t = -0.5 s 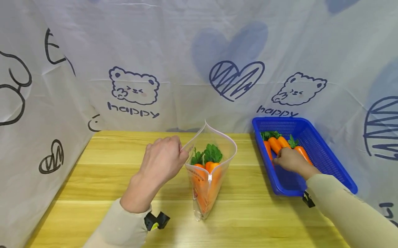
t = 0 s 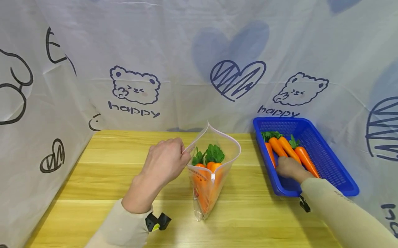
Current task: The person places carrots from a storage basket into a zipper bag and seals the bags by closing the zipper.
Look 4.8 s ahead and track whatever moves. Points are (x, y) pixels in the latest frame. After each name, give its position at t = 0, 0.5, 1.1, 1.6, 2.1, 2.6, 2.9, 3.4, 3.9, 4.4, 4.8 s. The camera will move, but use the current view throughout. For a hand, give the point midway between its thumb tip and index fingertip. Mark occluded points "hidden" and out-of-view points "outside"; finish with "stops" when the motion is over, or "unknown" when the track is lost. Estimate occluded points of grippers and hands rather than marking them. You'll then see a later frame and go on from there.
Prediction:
clear plastic zipper bag: (210, 172) (210, 172) (211, 173) (210, 173) (211, 173) (209, 173) (211, 175) (213, 177) (206, 178) (199, 174) (197, 171)
toy carrot with spiky green stems: (277, 160) (286, 168) (285, 170) (289, 166) (288, 152) (255, 155) (244, 159) (216, 157) (206, 172) (199, 178) hidden
left hand: (184, 152) (184, 153) (184, 154) (183, 154) (184, 152) (187, 150) (191, 151) (199, 153) (190, 153) (174, 150) (174, 146)

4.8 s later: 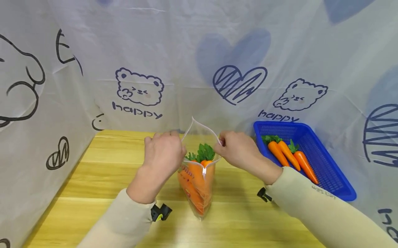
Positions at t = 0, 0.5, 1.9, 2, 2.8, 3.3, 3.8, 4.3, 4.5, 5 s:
clear plastic zipper bag: (198, 172) (200, 172) (200, 172) (199, 173) (201, 172) (203, 172) (203, 173) (203, 172) (203, 173) (205, 176)
toy carrot with broad green leaves: (279, 155) (279, 155) (281, 157) (281, 157) (283, 165) (288, 156) (287, 149) (275, 144) (259, 145) (226, 148)
left hand: (176, 146) (177, 147) (177, 150) (177, 151) (179, 152) (180, 152) (182, 152) (181, 149) (183, 148) (188, 151)
right hand: (217, 148) (231, 140) (273, 148) (273, 150) (272, 160) (277, 149) (274, 143) (260, 140) (248, 141) (221, 146)

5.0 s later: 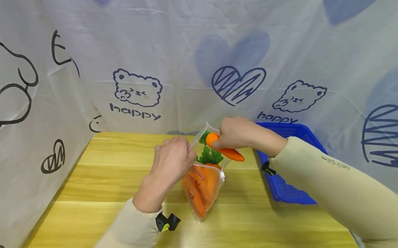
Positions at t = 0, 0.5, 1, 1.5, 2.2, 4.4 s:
toy carrot with broad green leaves: (225, 148) (209, 157) (204, 175) stops
light orange toy carrot: (287, 153) (287, 153) (287, 153) (287, 153) (287, 153) (284, 166)
left hand: (187, 152) (188, 151) (179, 151) (177, 146) (183, 148) (182, 154)
right hand: (220, 147) (202, 149) (219, 143) (222, 145) (224, 146) (277, 160)

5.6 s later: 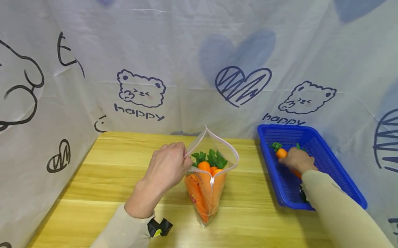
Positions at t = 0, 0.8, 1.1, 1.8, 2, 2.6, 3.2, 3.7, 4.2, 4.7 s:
light orange toy carrot: (291, 165) (288, 156) (283, 156) (261, 156) (247, 161) (214, 162) (208, 173) stops
left hand: (184, 157) (184, 156) (182, 155) (184, 155) (186, 154) (189, 155) (179, 153) (186, 147) (183, 149) (182, 153)
right hand: (280, 156) (274, 150) (270, 150) (247, 151) (236, 155) (210, 152) (226, 145) (226, 147) (221, 150) (239, 144)

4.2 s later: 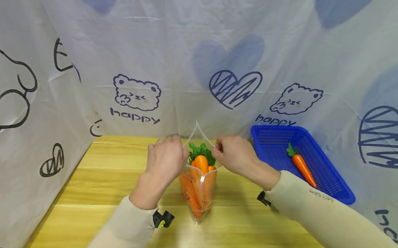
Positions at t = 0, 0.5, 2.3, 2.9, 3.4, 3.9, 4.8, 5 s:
dark orange toy carrot: (304, 169) (304, 169) hidden (280, 166) (280, 164) (286, 155) (250, 153) (238, 156)
right hand: (216, 149) (233, 143) unknown

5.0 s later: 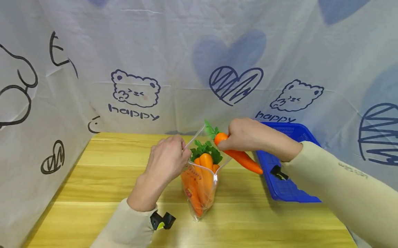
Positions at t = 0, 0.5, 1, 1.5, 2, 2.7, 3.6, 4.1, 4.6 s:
clear plastic zipper bag: (203, 174) (203, 176) (198, 174) (202, 174) (197, 176) (198, 172) (192, 175) stops
dark orange toy carrot: (238, 154) (208, 157) (193, 172) hidden hidden hidden hidden hidden hidden
left hand: (183, 150) (186, 151) (175, 151) (181, 154) (182, 151) (169, 144) (150, 160) (149, 157) (162, 155)
right hand: (228, 145) (204, 149) (220, 144) (213, 139) (213, 168) (226, 157) (225, 157) (227, 155) (228, 153)

